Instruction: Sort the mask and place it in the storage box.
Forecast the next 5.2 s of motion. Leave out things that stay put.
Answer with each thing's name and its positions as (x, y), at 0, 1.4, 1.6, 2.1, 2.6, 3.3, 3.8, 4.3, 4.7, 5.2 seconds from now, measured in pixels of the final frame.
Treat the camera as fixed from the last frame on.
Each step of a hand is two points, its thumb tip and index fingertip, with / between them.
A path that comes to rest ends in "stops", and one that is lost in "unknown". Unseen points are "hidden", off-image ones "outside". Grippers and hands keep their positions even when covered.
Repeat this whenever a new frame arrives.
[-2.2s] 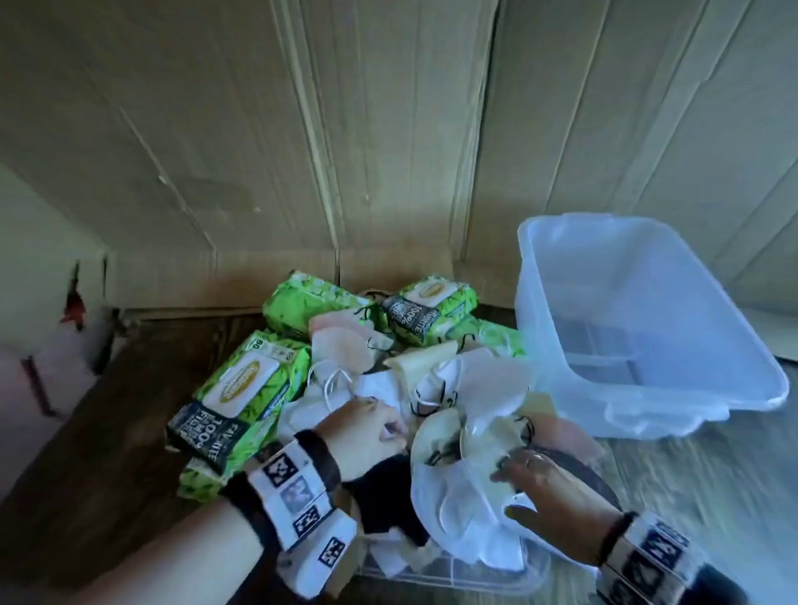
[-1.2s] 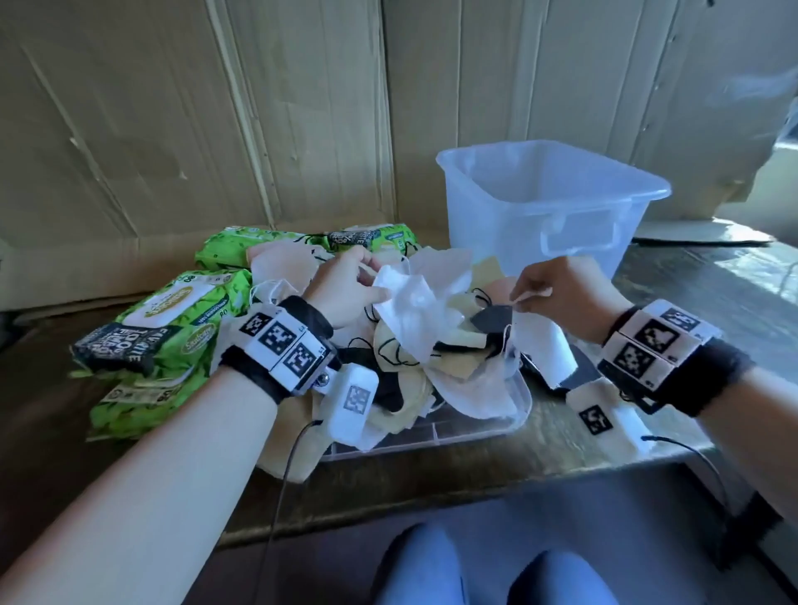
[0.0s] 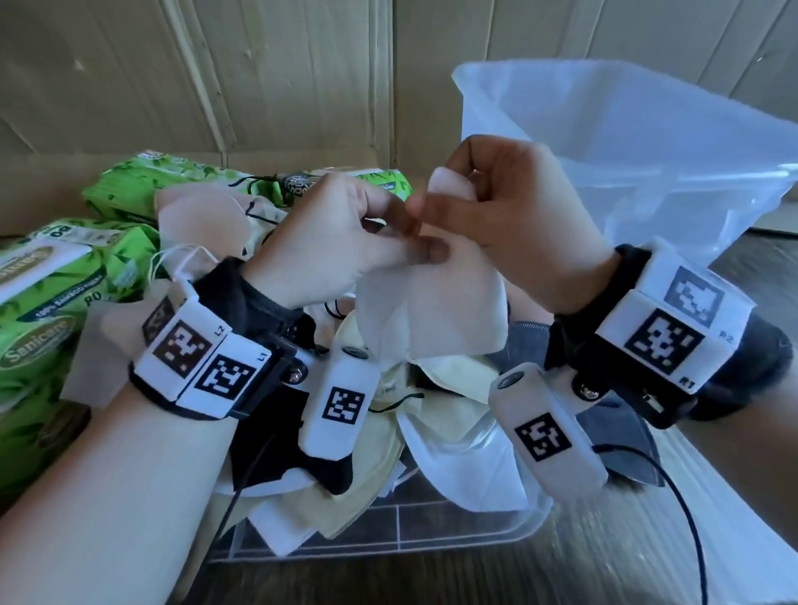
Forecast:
white face mask: (393, 306) (279, 248) (279, 246) (320, 268) (348, 315) hidden hidden hidden hidden hidden
white face mask: (459, 293) (405, 273) (396, 326) (451, 166) (409, 297) (419, 332) (439, 272) (406, 249) (410, 249) (373, 268)
dark gray face mask: (530, 346) (530, 346) (530, 346) (530, 346) (530, 346) (530, 346) (530, 346) (537, 352) (546, 373) (510, 188)
black face mask: hidden hidden hidden hidden hidden hidden hidden (596, 428) (596, 446) (557, 292)
left hand: (466, 256)/(436, 248) (285, 50)/(389, 207) (379, 166)/(420, 241) (335, 91)/(390, 203) (407, 252)/(420, 216) (417, 297)/(447, 203) (426, 262)/(438, 209) (395, 244)/(430, 208) (401, 250)/(434, 217) (409, 179)/(380, 264)
right hand: (398, 203)/(447, 199) (422, 261)/(417, 144) (381, 323)/(383, 219) (452, 180)/(471, 174) (428, 229)/(450, 210) (393, 235)/(419, 235) (463, 200)/(497, 109) (542, 367)/(562, 327) (569, 404)/(580, 400) (543, 200)/(569, 191)

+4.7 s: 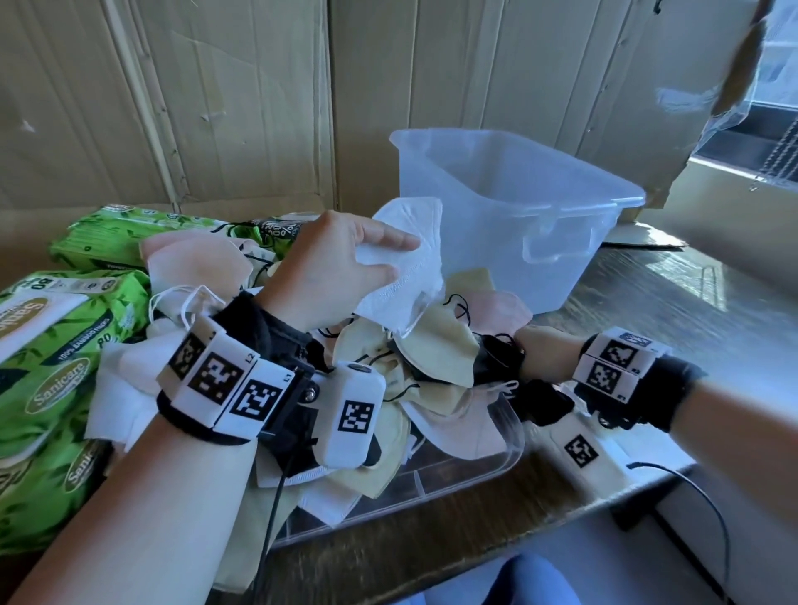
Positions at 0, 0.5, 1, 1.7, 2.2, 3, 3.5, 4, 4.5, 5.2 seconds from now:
white face mask: (409, 264) (390, 278) hidden hidden hidden hidden hidden hidden hidden hidden
dark gray face mask: (499, 355) (466, 218) (375, 193) (368, 221) (364, 180) (360, 171) (310, 147) hidden hidden hidden
black face mask: (542, 402) (507, 285) (407, 266) (485, 153) (389, 242) (378, 237) (320, 221) (383, 262) (371, 211) (344, 279)
white face mask: hidden (478, 323) (434, 354) (434, 310) (420, 360) (417, 361) (437, 358) (435, 258) (405, 275) (403, 252)
left hand: (401, 266)/(426, 241) (420, 216)/(386, 278) (397, 235)/(386, 242) (364, 233)/(394, 218) (378, 238)/(391, 233) (375, 235)/(381, 218) (304, 188)/(309, 169) (402, 266)/(407, 264) (376, 255)/(384, 255) (365, 165)/(392, 244)
right hand: (518, 376)/(526, 371) (487, 227)/(504, 220) (407, 302)/(388, 227) (504, 149)/(534, 106) (420, 209)/(416, 181) (397, 252)/(394, 231) (440, 295)/(418, 258) (430, 182)/(410, 154) (388, 289)/(371, 241) (447, 199)/(431, 188)

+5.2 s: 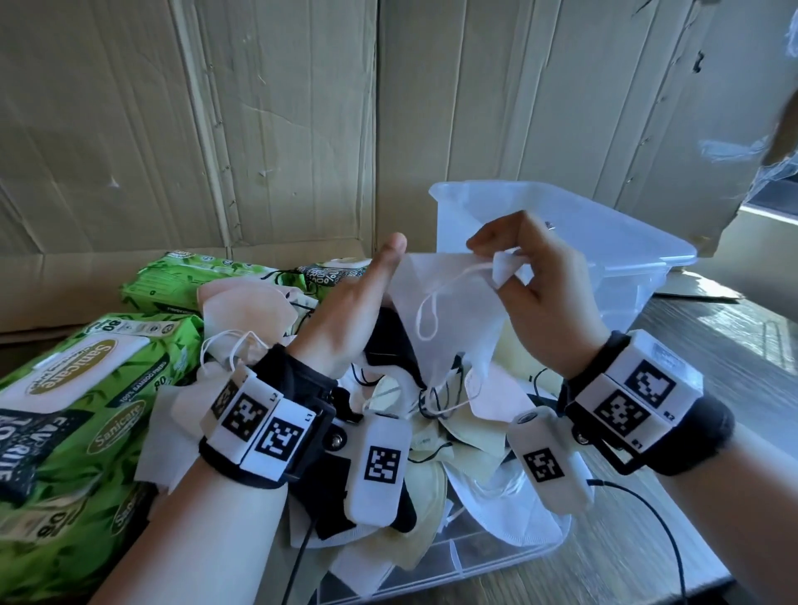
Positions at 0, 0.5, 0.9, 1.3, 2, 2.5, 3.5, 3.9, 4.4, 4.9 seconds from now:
dark gray face mask: hidden hidden hidden hidden hidden (427, 234) (393, 260) (403, 268) (368, 258) (378, 266)
black face mask: (389, 339) (417, 237) (420, 243) hidden hidden hidden hidden hidden hidden hidden
white face mask: (446, 312) (442, 310) (445, 305) (440, 300) (432, 289) (424, 301) (452, 334) (442, 351) (461, 302) (480, 280)
left hand: (414, 233)/(435, 302) (429, 296)/(434, 277) (458, 294)/(443, 305) (441, 307)/(437, 308) (434, 294)/(417, 217) (436, 295)/(425, 227) (395, 272)/(407, 232) (421, 287)/(418, 237) (358, 258)/(349, 222) (378, 280)/(386, 233)
right hand: (491, 262)/(475, 250) (467, 263)/(468, 242) (458, 274)/(472, 237) (443, 261)/(470, 252) (459, 252)/(463, 224) (468, 258)/(466, 246) (470, 315)/(438, 264) (440, 325)/(427, 301) (474, 285)/(485, 288) (503, 268)/(479, 254)

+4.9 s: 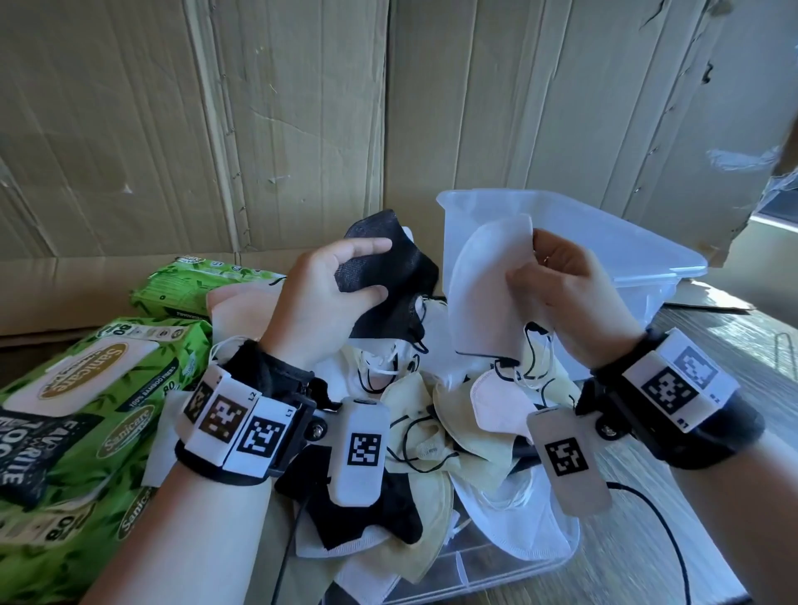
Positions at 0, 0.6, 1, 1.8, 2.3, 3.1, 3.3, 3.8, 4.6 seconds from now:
white face mask: (489, 289) (439, 303) (431, 310) (431, 314) (423, 296) (385, 291) (382, 288) (383, 292) (394, 344)
pink face mask: (501, 404) (501, 404) (501, 404) (501, 404) (501, 404) (495, 424) (499, 417) (489, 439) (465, 344)
beige face mask: (468, 424) (468, 424) (468, 424) (468, 424) (468, 424) (468, 424) (468, 424) (466, 460) (443, 285)
left hand: (386, 289)/(395, 241) (396, 293)/(419, 251) (446, 299)/(435, 293) (432, 286)/(442, 286) (412, 277)/(433, 234) (383, 284)/(397, 259) (375, 277)/(387, 256) (375, 280)/(387, 256) (440, 308)/(445, 284)
right hand: (512, 278)/(487, 264) (465, 286)/(469, 242) (432, 295)/(448, 228) (455, 291)/(479, 235) (437, 305)/(426, 296) (504, 426)/(456, 405) (471, 398)/(478, 395) (461, 427)/(443, 408) (448, 307)/(453, 267)

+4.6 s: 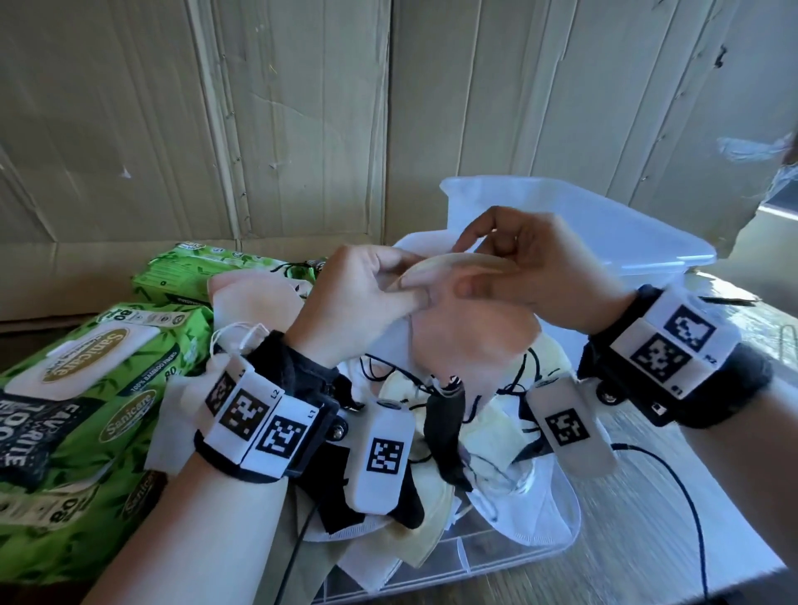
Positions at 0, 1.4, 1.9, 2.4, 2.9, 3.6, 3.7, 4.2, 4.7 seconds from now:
white face mask: (397, 331) (397, 349) (398, 342) (414, 310) hidden hidden hidden hidden hidden
pink face mask: (471, 327) (444, 283) (439, 282) (511, 215) hidden hidden hidden hidden hidden
beige face mask: (451, 263) hidden (445, 224) (503, 177) (430, 302) (428, 303) (425, 292) (398, 267) (374, 282)
dark gray face mask: (446, 430) (462, 491) (462, 491) (462, 491) (462, 491) (462, 491) (462, 491) (462, 491) (459, 498)
left hand: (444, 294)/(449, 270) (435, 256)/(421, 288) (427, 276)/(414, 218) (389, 265)/(427, 259) (417, 271)/(443, 266) (412, 291)/(447, 222) (406, 284)/(435, 194) (389, 255)/(404, 242) (368, 262)/(391, 252)
right hand: (452, 293)/(458, 253) (465, 221)/(472, 218) (460, 258)/(487, 252) (520, 213)/(532, 220) (453, 264)/(458, 235) (446, 237)/(473, 202) (428, 280)/(438, 252) (470, 294)/(466, 256) (458, 479)/(441, 433)

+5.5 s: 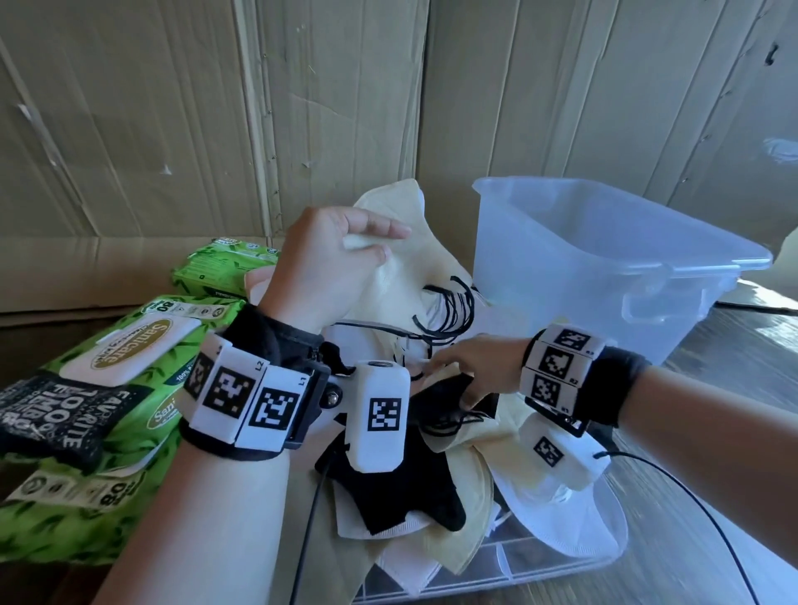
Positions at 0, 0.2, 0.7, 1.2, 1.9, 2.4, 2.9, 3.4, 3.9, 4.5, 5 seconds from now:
beige face mask: (405, 259) (405, 264) (420, 309) (430, 232) (406, 263) (411, 315) (424, 286) (437, 257) (451, 228) hidden hidden
dark gray face mask: (443, 402) (439, 394) (498, 270) (479, 266) (479, 218) (482, 273) (470, 285) (484, 283) (485, 285) (499, 286) (496, 244)
left hand: (390, 246)/(414, 229) (389, 246)/(414, 232) (477, 227)/(451, 279) (424, 254)/(445, 247) (410, 220)/(432, 215) (476, 228)/(447, 284) (451, 261)/(465, 274) (477, 281)/(495, 243) (466, 271)/(480, 207) (444, 290)/(506, 206) (467, 216)/(402, 187)
right hand: (454, 400)/(419, 367) (451, 384)/(430, 361) (493, 259)/(489, 251) (496, 246)/(483, 195) (506, 274)/(477, 222) (469, 241)/(474, 255) (459, 263)/(477, 227) (470, 267)/(493, 216) (486, 241)/(508, 233) (480, 246)/(513, 194) (478, 252)/(478, 231)

